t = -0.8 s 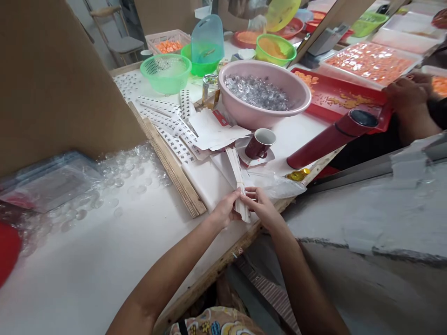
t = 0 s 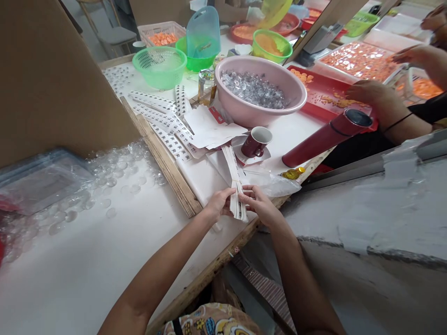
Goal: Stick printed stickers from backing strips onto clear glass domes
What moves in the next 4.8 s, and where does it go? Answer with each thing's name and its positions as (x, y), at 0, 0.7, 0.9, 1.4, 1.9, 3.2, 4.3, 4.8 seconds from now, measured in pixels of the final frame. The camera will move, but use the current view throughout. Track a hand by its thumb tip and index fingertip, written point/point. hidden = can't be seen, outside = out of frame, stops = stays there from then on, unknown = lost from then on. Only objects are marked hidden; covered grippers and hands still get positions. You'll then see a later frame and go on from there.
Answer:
banded bundle of sticker sheets: (235, 182) (235, 184) (235, 183) (234, 185) (211, 199) (201, 209) stops
white strip of printed stickers: hidden hidden (243, 190) (253, 212) (269, 285) (77, 282) (92, 269) (62, 302)
left hand: (236, 189)/(240, 195) (238, 190)/(241, 195) (238, 196)/(238, 199) (237, 194)/(237, 187) (227, 240)/(228, 213) (34, 322)/(31, 311) (57, 308)/(42, 293) (29, 317)/(61, 283)
right hand: (239, 193)/(241, 189) (240, 194)/(240, 190) (243, 197)/(238, 192) (265, 227)/(261, 231) (297, 309)/(278, 290) (112, 251)/(114, 253) (120, 241)/(122, 236) (81, 295)/(97, 279)

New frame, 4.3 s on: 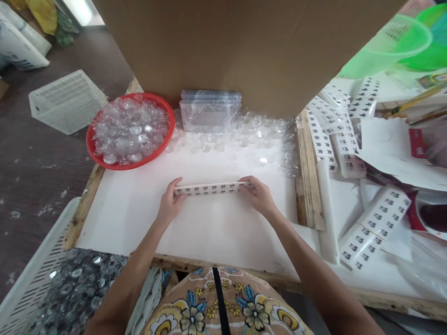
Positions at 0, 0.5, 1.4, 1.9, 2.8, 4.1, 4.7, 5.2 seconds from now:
white strip of printed stickers: (212, 189) (196, 194) (202, 201) (211, 195) (211, 191) (213, 186) (214, 186) (212, 196)
left hand: (186, 194)/(180, 178) (181, 187)/(192, 182) (182, 182)/(183, 183) (185, 196)/(181, 182) (186, 194)/(181, 181) (188, 192)/(177, 177) (186, 190)/(182, 181) (185, 200)/(190, 201)
right hand: (242, 187)/(240, 184) (216, 202)/(218, 199) (221, 211)/(223, 209) (243, 198)/(239, 197) (241, 196)/(239, 191) (248, 190)/(247, 179) (245, 189)/(244, 181) (243, 199)/(235, 202)

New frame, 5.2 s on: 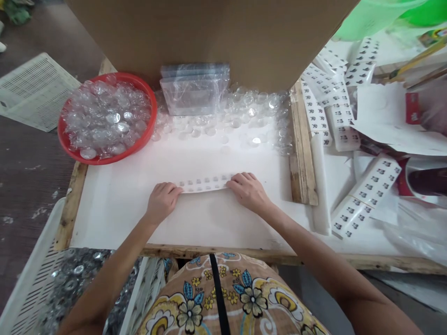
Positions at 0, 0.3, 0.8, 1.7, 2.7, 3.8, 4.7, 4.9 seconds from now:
white strip of printed stickers: (205, 183) (204, 186) (203, 182) (201, 183) (208, 181) (162, 174) (157, 185) (149, 190)
left hand: (176, 190)/(182, 191) (179, 197)/(183, 193) (181, 181)/(177, 185) (198, 193)/(207, 181) (192, 185)/(194, 187) (158, 176)/(167, 170) (165, 182)/(172, 184) (154, 184)/(161, 186)
right hand: (236, 183)/(228, 187) (233, 185)/(229, 188) (231, 179)/(231, 173) (220, 185)/(218, 180) (231, 177)/(228, 178) (190, 195)/(192, 205) (189, 198)/(191, 203) (211, 137)/(216, 125)

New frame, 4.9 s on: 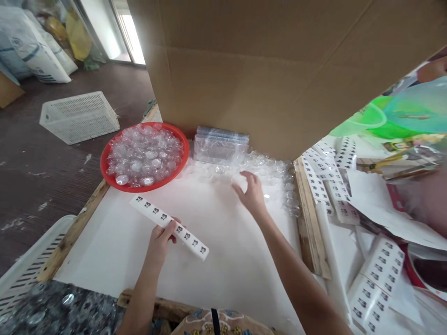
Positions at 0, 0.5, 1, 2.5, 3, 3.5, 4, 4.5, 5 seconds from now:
white strip of printed stickers: (170, 225) (99, 220) (89, 175) (76, 156) (73, 163) (71, 168) (80, 246) (98, 284) (125, 274)
red plastic basin of glass domes: (145, 156) (145, 156) (147, 159) (145, 168) (145, 163) stops
left hand: (177, 221)/(180, 223) (98, 209)/(112, 210) (87, 170)/(84, 169) (87, 152)/(93, 153) unknown
right hand: (232, 187)/(237, 177) (208, 172)/(213, 158) unknown

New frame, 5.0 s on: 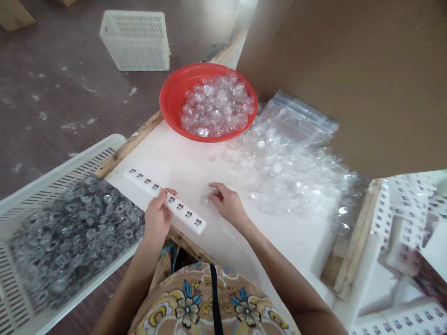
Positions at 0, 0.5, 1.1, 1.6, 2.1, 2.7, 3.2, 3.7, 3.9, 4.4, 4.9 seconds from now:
white strip of printed stickers: (165, 199) (165, 202) (165, 202) (162, 201) (162, 203) (159, 199) (151, 195) (135, 204) (134, 209) (137, 210) (141, 208)
small printed sticker: hidden hidden hidden hidden hidden hidden (196, 198) (195, 185) (187, 185) (184, 184) (184, 181)
small printed sticker: hidden hidden hidden hidden hidden hidden (184, 196) (175, 200) (173, 207) (174, 209) (179, 207)
small printed sticker: hidden hidden hidden hidden hidden hidden (174, 195) (164, 200) (163, 207) (165, 208) (169, 207)
small printed sticker: hidden hidden hidden hidden hidden hidden (164, 194) (153, 200) (152, 206) (154, 208) (158, 206)
left hand: (165, 188)/(170, 194) (166, 191)/(169, 197) (165, 190)/(170, 197) (162, 190)/(166, 195) (162, 191)/(166, 196) (159, 189)/(164, 196) (154, 189)/(159, 189) (147, 199)/(147, 199) (145, 204)/(147, 202) (147, 205)/(150, 203) (152, 202)/(155, 201)
right hand: (212, 195)/(208, 187) (210, 193)/(207, 185) (210, 184)/(205, 183) (207, 175)/(203, 170) (213, 173)/(210, 169) (181, 159)/(175, 147) (196, 196)/(192, 187) (197, 183)/(197, 186) (190, 182)/(191, 183) (188, 183)/(185, 185) (180, 206)/(180, 208)

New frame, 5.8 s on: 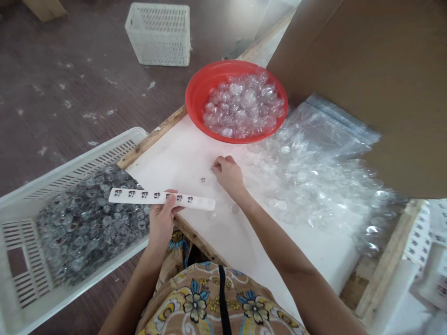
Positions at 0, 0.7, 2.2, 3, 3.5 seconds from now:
small printed sticker: (190, 199) (216, 179) (219, 184) stops
small printed sticker: (180, 197) (182, 197) (221, 191) (216, 197) (216, 198)
right hand: (216, 167)/(214, 166) (217, 182)/(217, 184) (221, 190)/(221, 193) (218, 197)/(216, 198) (219, 202)/(215, 194)

